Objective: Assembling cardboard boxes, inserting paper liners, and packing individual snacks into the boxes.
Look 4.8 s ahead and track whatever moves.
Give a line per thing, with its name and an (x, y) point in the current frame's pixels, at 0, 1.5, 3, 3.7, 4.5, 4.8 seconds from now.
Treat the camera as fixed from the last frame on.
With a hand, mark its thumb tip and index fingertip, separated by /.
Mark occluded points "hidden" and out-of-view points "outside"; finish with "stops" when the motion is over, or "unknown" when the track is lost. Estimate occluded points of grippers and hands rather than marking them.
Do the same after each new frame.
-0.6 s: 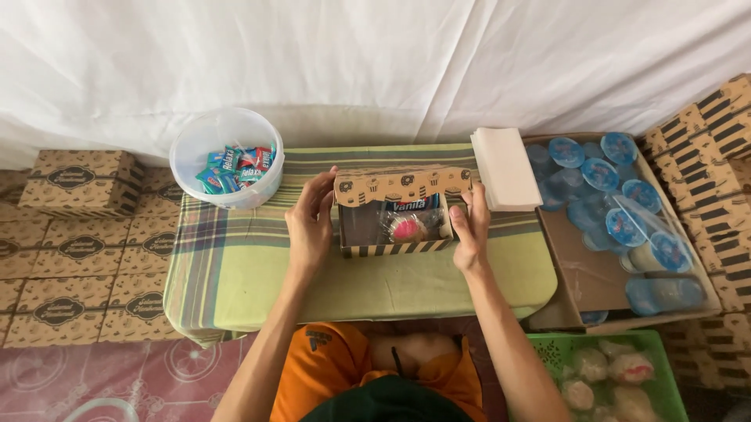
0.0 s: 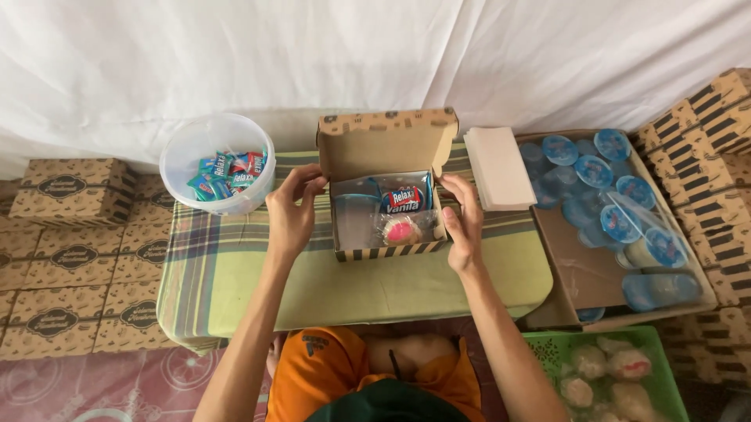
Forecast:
left hand: (320, 177)/(324, 169) (336, 250)/(313, 192) (342, 253)/(328, 226) (343, 254)/(340, 228) (335, 248)/(344, 243) (415, 220)/(404, 191)
right hand: (443, 210)/(444, 177) (448, 207)/(444, 187) (458, 215)/(441, 199) (454, 223)/(447, 210) (441, 224)/(438, 212) (442, 224)/(439, 205)

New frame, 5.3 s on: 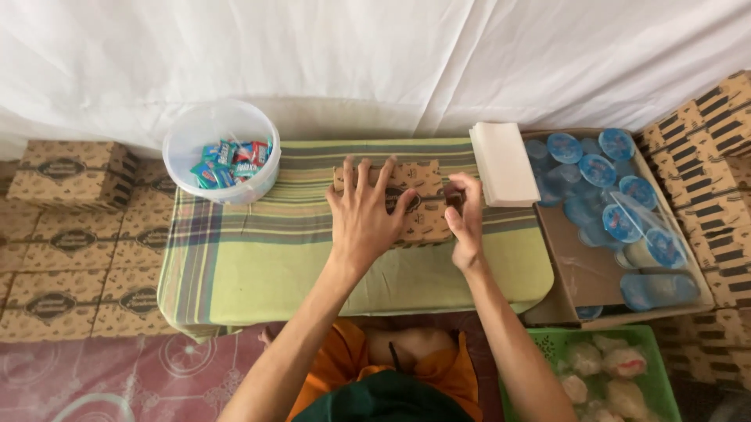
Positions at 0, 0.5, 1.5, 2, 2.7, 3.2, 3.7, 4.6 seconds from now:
brown patterned cardboard snack box: (392, 204) (391, 212) (433, 188) (337, 142) (20, 216) (42, 253) (33, 252) outside
left hand: (413, 190)/(392, 161) (413, 205)/(395, 166) (437, 218)/(354, 192) (328, 173)/(230, 170) outside (4, 271)/outside (86, 270)/(55, 270) (19, 262)/(5, 267)
right hand: (448, 210)/(452, 180) (424, 219)/(435, 163) (462, 201)/(485, 158) (487, 200)/(483, 158) (456, 201)/(442, 175) (446, 197)/(428, 186) (445, 198)/(428, 187) (441, 201)/(426, 189)

